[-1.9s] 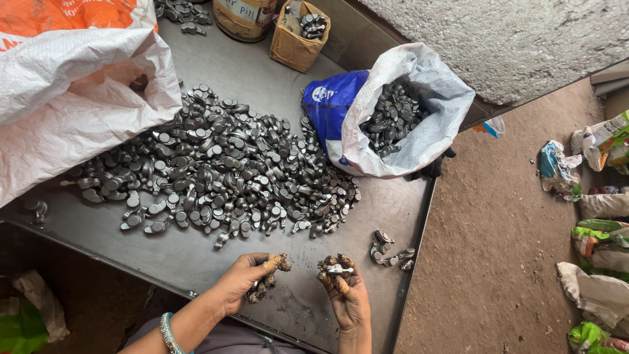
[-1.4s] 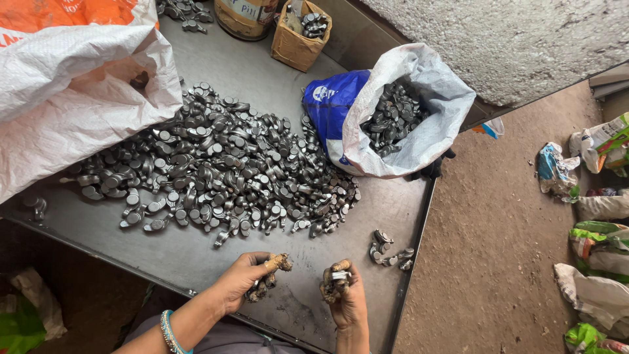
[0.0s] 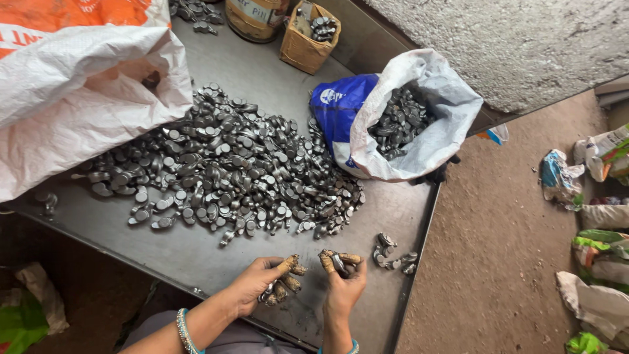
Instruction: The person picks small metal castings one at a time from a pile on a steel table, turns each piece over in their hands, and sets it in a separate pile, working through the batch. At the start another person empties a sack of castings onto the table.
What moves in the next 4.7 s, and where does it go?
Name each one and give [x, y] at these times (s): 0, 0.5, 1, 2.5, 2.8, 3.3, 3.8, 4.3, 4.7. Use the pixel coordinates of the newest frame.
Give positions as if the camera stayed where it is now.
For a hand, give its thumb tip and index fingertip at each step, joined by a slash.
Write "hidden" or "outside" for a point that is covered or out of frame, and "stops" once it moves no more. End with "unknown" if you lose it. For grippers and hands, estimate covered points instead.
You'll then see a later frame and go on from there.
handful of metal castings: [272, 291] [273, 290] [266, 281] stops
small metal casting: hidden hidden hidden [329, 238] [336, 256] [336, 265] stops
left hand: [290, 263]/[299, 271] [291, 262]/[300, 271] [278, 250]/[288, 258] stops
right hand: [326, 259]/[342, 257] [318, 263]/[330, 257] [326, 248]/[337, 230] [315, 239]/[337, 227] [319, 258]/[344, 246] [344, 270]/[343, 251] stops

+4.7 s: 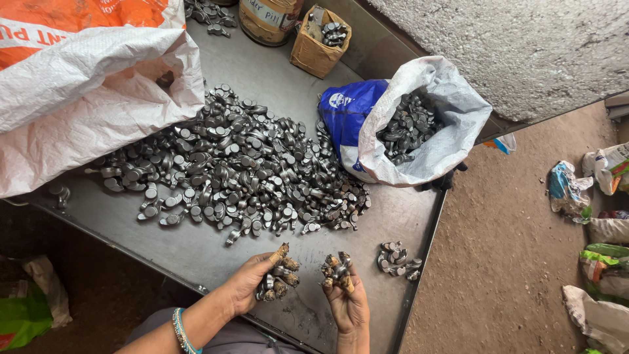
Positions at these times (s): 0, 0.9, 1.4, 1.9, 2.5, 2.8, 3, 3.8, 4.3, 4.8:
handful of metal castings: [271, 284] [277, 276] [277, 266] [282, 276] [283, 267] [282, 267] [281, 266] [278, 267] [282, 272] [281, 273]
small metal casting: hidden [312, 236] [315, 251] [317, 266] [331, 266] [331, 267] [327, 268] [326, 275] [336, 281] [330, 283]
left hand: [280, 252]/[290, 264] [280, 252]/[293, 254] [276, 239]/[293, 240] [301, 272]/[297, 271] [303, 283]/[302, 251] [300, 280]/[301, 248] [296, 273]/[296, 245] [295, 276]/[295, 248] [285, 277]/[296, 259] [287, 271]/[300, 249]
right hand: [346, 278]/[346, 258] [310, 241]/[313, 226] [314, 271]/[311, 255] [329, 272]/[335, 264] [344, 275]/[353, 267] [345, 276]/[354, 269] [342, 276]/[349, 268] [342, 278]/[347, 268] [344, 279]/[347, 266] [335, 278]/[336, 265]

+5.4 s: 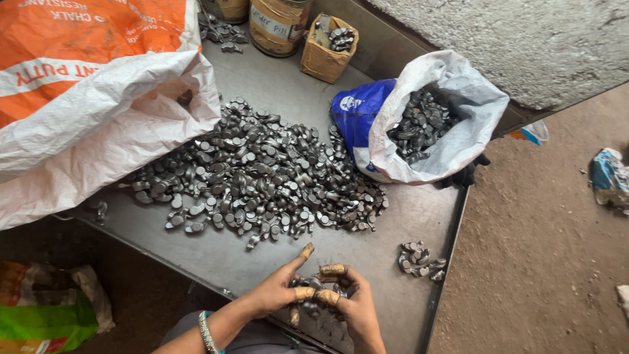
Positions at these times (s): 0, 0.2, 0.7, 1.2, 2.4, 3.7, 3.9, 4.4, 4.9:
handful of metal castings: [307, 294] [309, 302] [312, 295] [304, 291] [300, 301] [295, 276] [293, 276] [288, 273] [302, 278]
small metal casting: hidden [349, 290] [380, 284] [337, 264] [332, 274] hidden hidden hidden hidden
small metal casting: hidden hidden hidden hidden hidden hidden [345, 233] [328, 247] [328, 256]
left hand: [312, 292]/[310, 253] [319, 295]/[322, 262] [325, 290]/[327, 284] [322, 283]/[319, 279] [314, 273]/[320, 288] [303, 252]/[311, 263] [299, 251]/[307, 256] [294, 248]/[302, 252] [311, 259]/[311, 265]
right hand: [321, 293]/[325, 272] [339, 294]/[345, 279] [390, 274]/[384, 260] [343, 273]/[348, 258] [347, 276]/[346, 269] [340, 216]/[363, 189] [340, 245]/[354, 221] [327, 253]/[330, 236] [341, 258]/[342, 249]

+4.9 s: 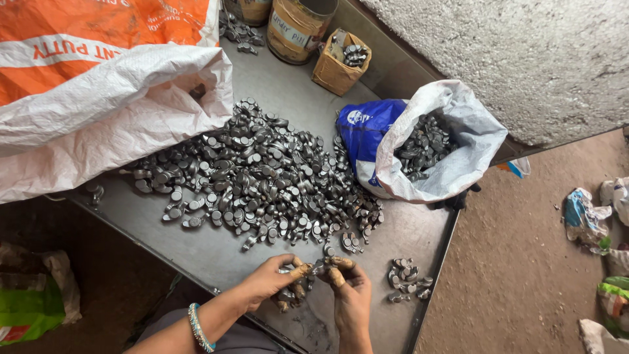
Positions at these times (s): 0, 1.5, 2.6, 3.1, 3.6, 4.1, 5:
handful of metal castings: [293, 286] [291, 301] [274, 265] [286, 289] [288, 292] [282, 285] [285, 287]
small metal casting: hidden hidden [305, 271] [320, 271] [318, 275] [399, 277] hidden
left hand: [304, 268]/[302, 273] [309, 275]/[315, 285] [276, 242]/[291, 244] [302, 265]/[303, 276] [303, 267]/[308, 278] [297, 258]/[301, 273] [298, 261]/[303, 272]
right hand: [333, 270]/[335, 261] [357, 281]/[353, 278] [304, 275]/[311, 265] [334, 277]/[336, 268] [333, 276]/[329, 268] [379, 270]/[390, 268] [355, 290]/[360, 265]

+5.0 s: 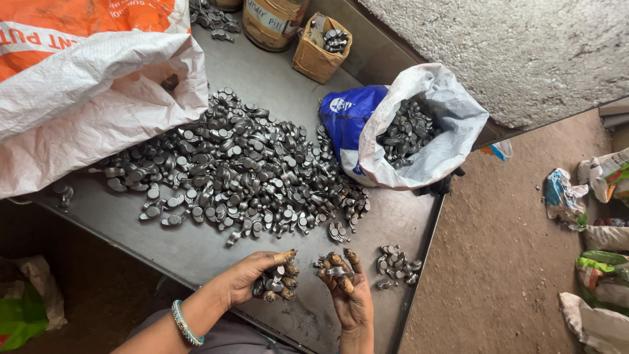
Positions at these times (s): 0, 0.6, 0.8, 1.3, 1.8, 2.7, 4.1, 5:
small metal casting: [335, 270] [339, 273] [390, 271] hidden hidden hidden hidden hidden
small metal casting: hidden [324, 263] [324, 263] [333, 259] [345, 274] hidden hidden hidden
right hand: [345, 280]/[349, 254] [349, 279]/[351, 260] [374, 268]/[384, 258] [328, 267]/[337, 250] [353, 284]/[351, 264] [358, 256]/[368, 241] [341, 267]/[335, 251] [332, 233]/[341, 221]

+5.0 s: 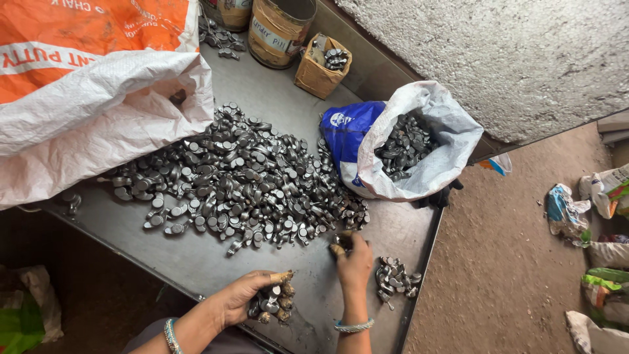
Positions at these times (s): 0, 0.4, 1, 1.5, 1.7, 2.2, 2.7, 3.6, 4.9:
handful of metal castings: [270, 301] [276, 303] [273, 302] [281, 298] [281, 291] [274, 287] [269, 286] [274, 290] [274, 273]
small metal casting: [343, 241] [347, 272] [345, 276] [310, 287] hidden hidden hidden hidden hidden
small metal casting: hidden hidden hidden hidden [355, 234] [327, 269] [324, 266] [343, 272] hidden
left hand: [284, 273]/[289, 287] [288, 275]/[295, 287] [287, 275]/[294, 285] [288, 269]/[299, 279] [284, 266]/[299, 276] [274, 264]/[289, 273] [269, 263]/[283, 269] [275, 263]/[290, 273] [268, 250]/[288, 258]
right hand: [333, 246]/[342, 234] [355, 280]/[357, 256] [352, 286]/[351, 259] [322, 283]/[321, 268] [339, 235]/[352, 223] [318, 276]/[326, 256] [311, 275]/[327, 260] [349, 275]/[344, 267] [306, 251]/[305, 239]

